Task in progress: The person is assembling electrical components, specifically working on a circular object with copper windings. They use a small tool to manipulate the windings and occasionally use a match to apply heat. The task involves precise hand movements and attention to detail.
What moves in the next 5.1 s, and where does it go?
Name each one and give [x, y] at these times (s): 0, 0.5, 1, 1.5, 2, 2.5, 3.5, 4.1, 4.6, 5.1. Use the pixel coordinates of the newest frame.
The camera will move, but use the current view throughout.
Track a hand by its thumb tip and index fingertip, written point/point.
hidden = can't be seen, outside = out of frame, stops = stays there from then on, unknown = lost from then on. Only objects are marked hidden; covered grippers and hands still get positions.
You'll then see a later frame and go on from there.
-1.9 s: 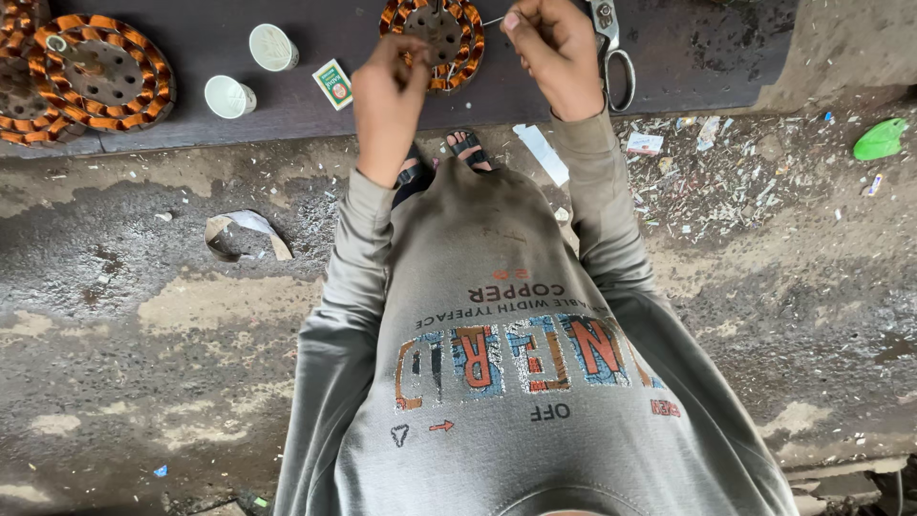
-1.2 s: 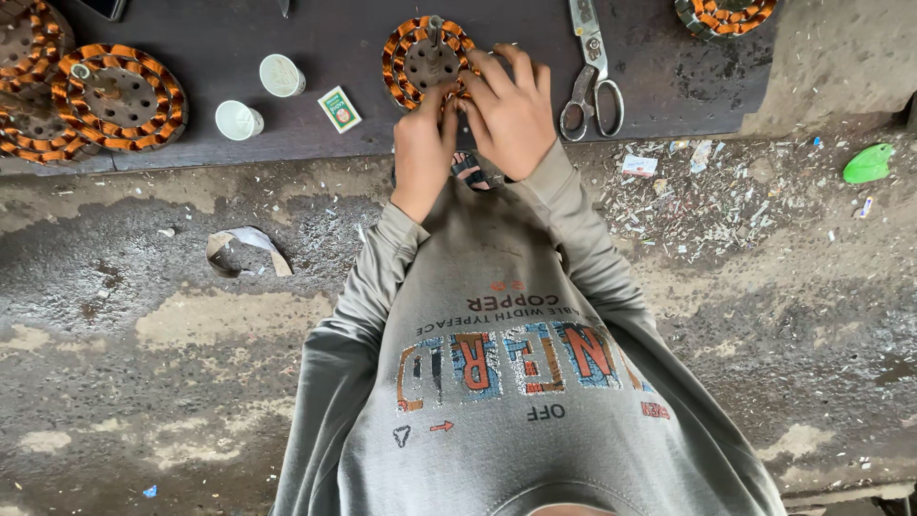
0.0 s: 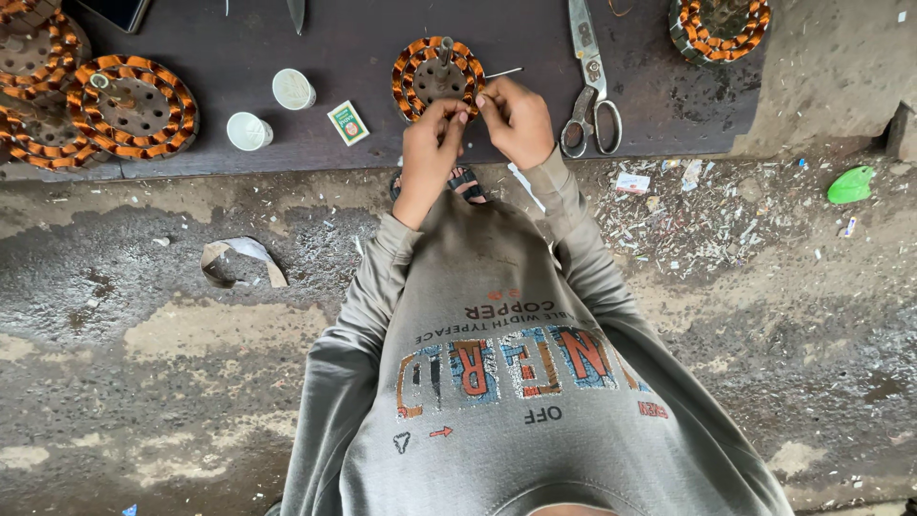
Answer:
copper-wound fan stator: [437, 80] [435, 78] [439, 79] [435, 73] [435, 70] [438, 75] [369, 91] [350, 108] [364, 105] [372, 105]
large metal scissors: [590, 77] [587, 97] [539, 186] [515, 176] [533, 162] [580, 88] [508, 135] stops
left hand: [463, 114]/[466, 108] [462, 111]/[464, 104] [463, 112]/[466, 103] [455, 109]/[457, 97] [458, 104]/[459, 95] [460, 96]/[457, 95] [375, 140]/[376, 127] [361, 132]/[375, 130] [360, 125]/[380, 133] [371, 144]/[373, 134]
right hand: [480, 97]/[488, 101] [565, 159]/[588, 137] [534, 237]/[555, 233] [505, 225]/[542, 214] [519, 203]/[551, 217] [553, 135]/[581, 132] [380, 141]/[380, 134] unknown

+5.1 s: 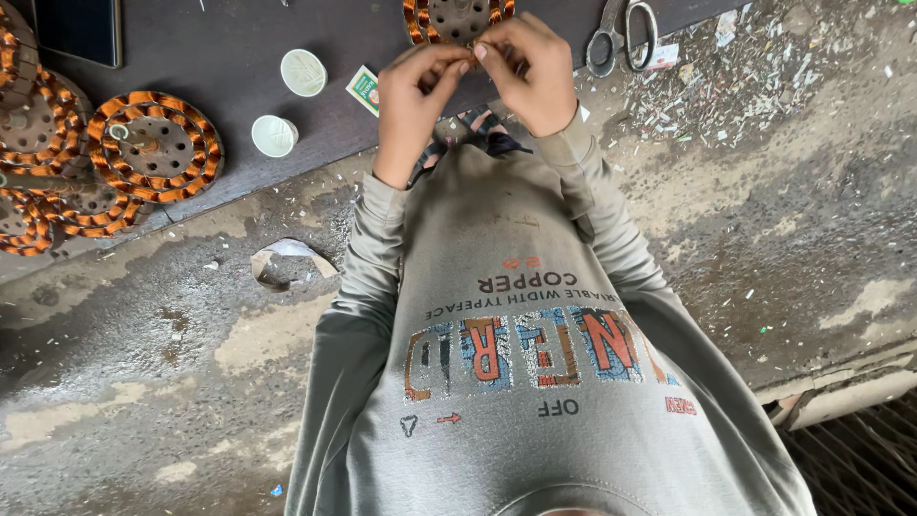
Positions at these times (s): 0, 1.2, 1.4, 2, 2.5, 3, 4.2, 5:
copper-wound fan stator: [458, 13] [483, 20] [486, 18] [464, 21] [458, 19] [456, 16] [475, 7] [476, 12]
left hand: [462, 65]/[463, 52] [484, 87]/[478, 60] [483, 88]/[468, 54] [475, 83]/[468, 72] [439, 28]/[454, 43] [471, 53]/[482, 45] [481, 59]/[495, 51] [476, 53]/[492, 52]
right hand: [482, 50]/[485, 46] [499, 100]/[482, 91] [527, 95]/[516, 82] [536, 59]/[530, 53] [489, 24]/[461, 24] [492, 42]/[472, 28] [504, 43]/[498, 20] [502, 44]/[492, 20]

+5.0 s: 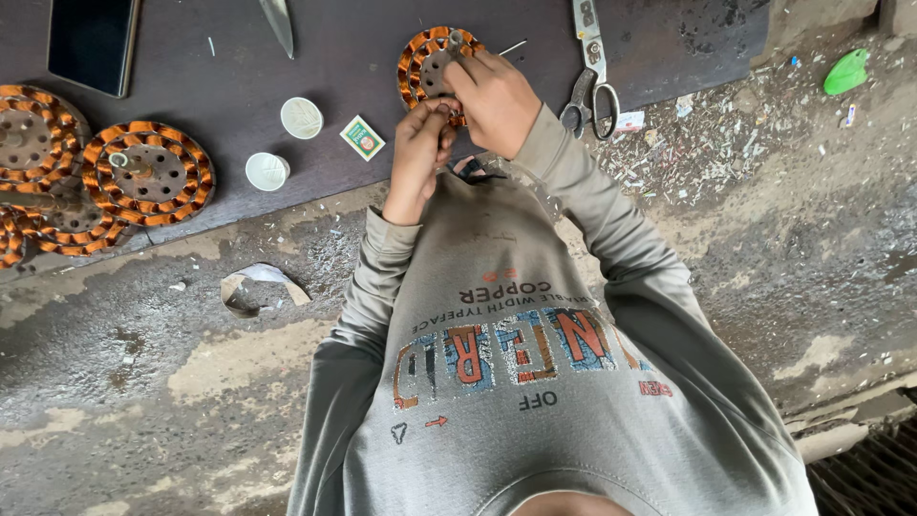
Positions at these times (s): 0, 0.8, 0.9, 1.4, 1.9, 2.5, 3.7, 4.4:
copper-wound fan stator: [443, 73] [438, 69] [441, 71] [432, 72] [416, 67] stops
left hand: [443, 107]/[457, 107] [435, 100]/[449, 97] [434, 102]/[448, 95] [444, 97]/[433, 107] [413, 75]/[415, 82] [407, 97]/[406, 97] [422, 112]/[397, 93] [412, 109]/[403, 88]
right hand: [465, 101]/[456, 81] [464, 103]/[456, 93] [462, 101]/[453, 91] [498, 73]/[492, 62] [476, 91]/[478, 73] [446, 92]/[444, 81] [436, 69]/[445, 53] [425, 65]/[436, 48]

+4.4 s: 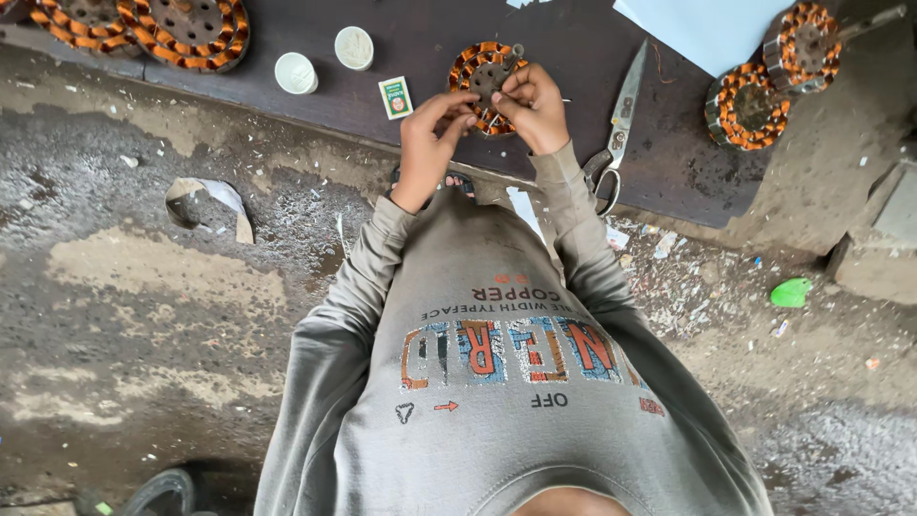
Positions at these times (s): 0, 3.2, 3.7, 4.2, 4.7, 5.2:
copper-wound fan stator with greenish core: [747, 107] [747, 107] [676, 110] [654, 129] [632, 148] [576, 129]
left hand: [471, 118]/[474, 96] [61, 11]/[55, 2] [353, 208]/[354, 201] [349, 194]/[347, 186] [370, 170]/[373, 159] [511, 174]/[516, 150]
right hand: [491, 92]/[507, 85] [564, 223]/[559, 221] [706, 119]/[714, 118] unknown

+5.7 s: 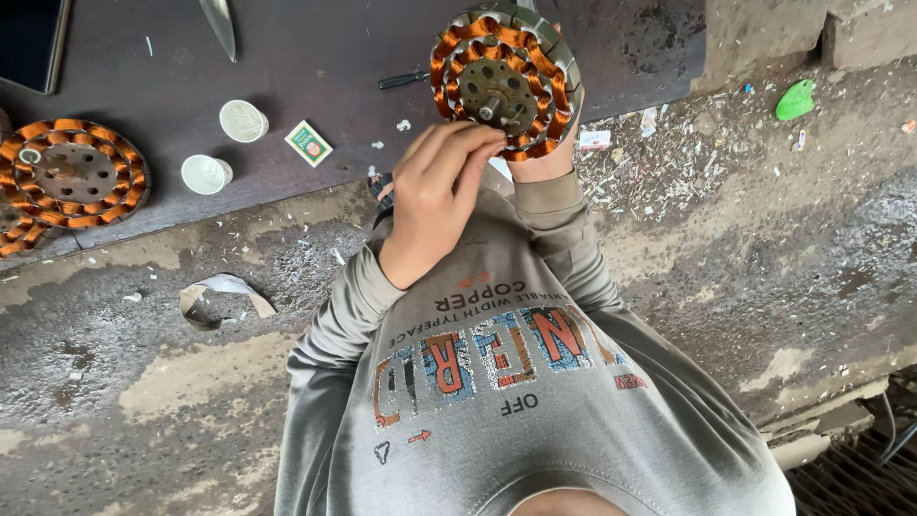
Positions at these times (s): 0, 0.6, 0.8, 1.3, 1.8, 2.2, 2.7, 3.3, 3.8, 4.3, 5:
copper-wound fan stator with greenish core: [504, 83] [456, 105] [449, 119] [443, 104] [426, 102] [403, 116] [391, 124] [393, 120] [385, 123] [389, 120] [391, 116]
left hand: [491, 145]/[493, 130] [470, 142]/[469, 131] [458, 142]/[459, 136] [445, 127]/[447, 118] [438, 122]/[441, 116] [422, 112]/[427, 108] [412, 142]/[410, 141] [421, 126]/[412, 119] [412, 130]/[406, 126] [413, 132]/[408, 128] [431, 135]/[425, 131]
right hand: [562, 79]/[533, 56] [476, 118]/[497, 67] [499, 59]/[470, 79] [435, 42]/[436, 49] [424, 31]/[427, 46] [420, 41]/[409, 74] [418, 58]/[404, 70] [436, 102]/[414, 61] [422, 103]/[397, 65] [413, 107]/[398, 65] [434, 100]/[439, 89]

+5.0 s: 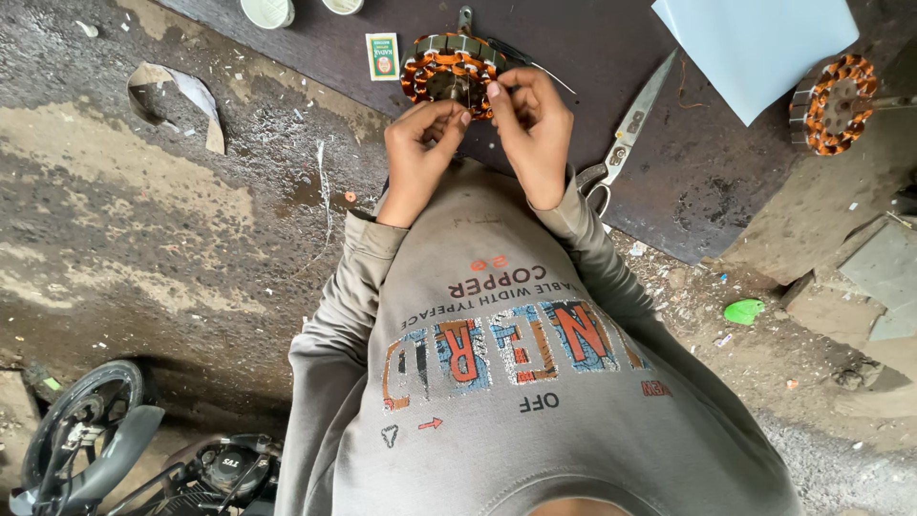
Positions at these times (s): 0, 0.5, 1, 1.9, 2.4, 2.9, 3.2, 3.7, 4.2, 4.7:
copper-wound fan stator with greenish core: [454, 75] [468, 78] [476, 57] [486, 57] [484, 61] [479, 70] [480, 76] stops
left hand: [463, 117]/[460, 110] [481, 121]/[479, 110] [476, 63]/[464, 0] [480, 69]/[463, 16] [484, 71]/[464, 17] [497, 62]/[508, 45] [494, 64]/[500, 51] [490, 52]/[503, 42] [487, 74]/[504, 50] [490, 73]/[500, 48]
right hand: [491, 91]/[501, 85] [486, 90]/[490, 87] [500, 47]/[499, 47] [495, 56]/[500, 49] [500, 60]/[501, 60] [501, 68]/[503, 66] [502, 70]/[504, 69] [504, 70]/[504, 70] [509, 70]/[510, 69] [498, 69]/[510, 51]

